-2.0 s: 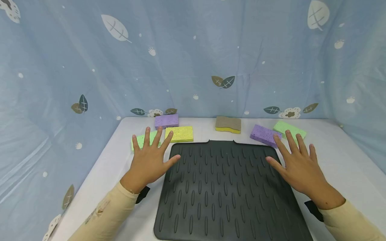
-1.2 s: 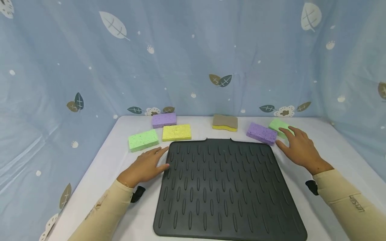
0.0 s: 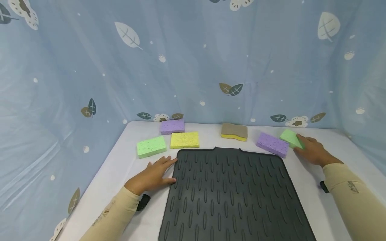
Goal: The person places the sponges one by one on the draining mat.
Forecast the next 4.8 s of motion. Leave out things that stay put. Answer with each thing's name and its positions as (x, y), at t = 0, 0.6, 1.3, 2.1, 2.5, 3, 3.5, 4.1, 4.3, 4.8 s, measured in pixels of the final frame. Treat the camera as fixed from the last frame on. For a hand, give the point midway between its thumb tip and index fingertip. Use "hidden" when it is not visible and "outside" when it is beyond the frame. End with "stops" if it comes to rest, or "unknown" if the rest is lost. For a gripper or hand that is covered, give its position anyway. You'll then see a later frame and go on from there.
light green sponge: (293, 139) (296, 141) (300, 141) (281, 145) (273, 151) (269, 159) (267, 162) (264, 165) stops
right hand: (299, 141) (302, 143) (304, 143) (285, 148) (275, 155) (271, 163) (268, 166) (267, 168) (266, 168) (268, 163)

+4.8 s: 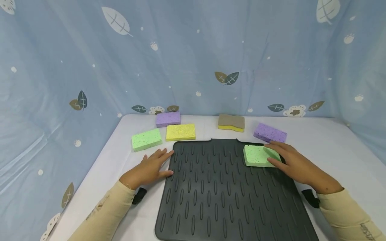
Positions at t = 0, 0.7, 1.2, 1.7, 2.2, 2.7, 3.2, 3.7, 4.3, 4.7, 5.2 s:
purple sponge: (270, 134) (270, 134) (270, 134) (267, 134) (267, 133) (267, 133) (268, 135) (269, 134) (272, 138) (274, 144) (270, 155)
right hand: (265, 154) (276, 145) (279, 138) (275, 137) (275, 137) (275, 137) (276, 137) (277, 136) (281, 141) (282, 147) (278, 157)

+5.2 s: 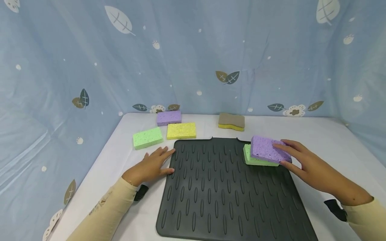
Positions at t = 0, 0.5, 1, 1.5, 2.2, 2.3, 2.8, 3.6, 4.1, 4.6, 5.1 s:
purple sponge: (271, 150) (269, 163) (269, 175) (269, 181) (269, 181) (269, 181) (271, 182) stops
right hand: (277, 156) (275, 168) (274, 179) (274, 185) (274, 185) (275, 186) (277, 187) (278, 188) (277, 187) (276, 187) (273, 178)

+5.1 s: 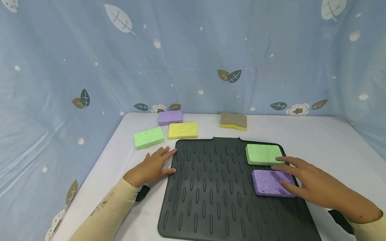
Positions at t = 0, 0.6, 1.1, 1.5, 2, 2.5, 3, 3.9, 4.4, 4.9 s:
right hand: (276, 178) (265, 152) (256, 138) (249, 130) (241, 125) (235, 123) (233, 122) (235, 124) (234, 125) (231, 124)

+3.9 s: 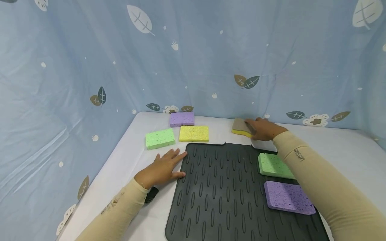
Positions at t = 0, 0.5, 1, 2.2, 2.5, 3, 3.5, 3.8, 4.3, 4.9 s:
gray and yellow scrub sponge: (244, 129) (243, 129) (242, 128) (243, 140) (242, 146) (240, 151) (238, 157) stops
right hand: (248, 130) (247, 132) (245, 130) (246, 144) (245, 149) (242, 155) (241, 161) (241, 162) stops

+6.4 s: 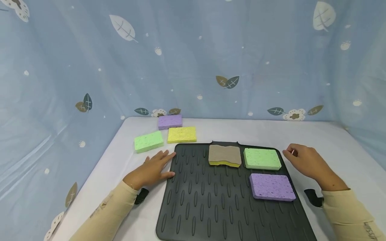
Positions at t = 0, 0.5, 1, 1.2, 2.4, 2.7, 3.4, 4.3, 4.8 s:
light green sponge: (149, 142) (149, 142) (149, 142) (149, 142) (150, 140) (151, 140) (160, 134) (190, 147) (204, 162)
right hand: (286, 156) (286, 171) stops

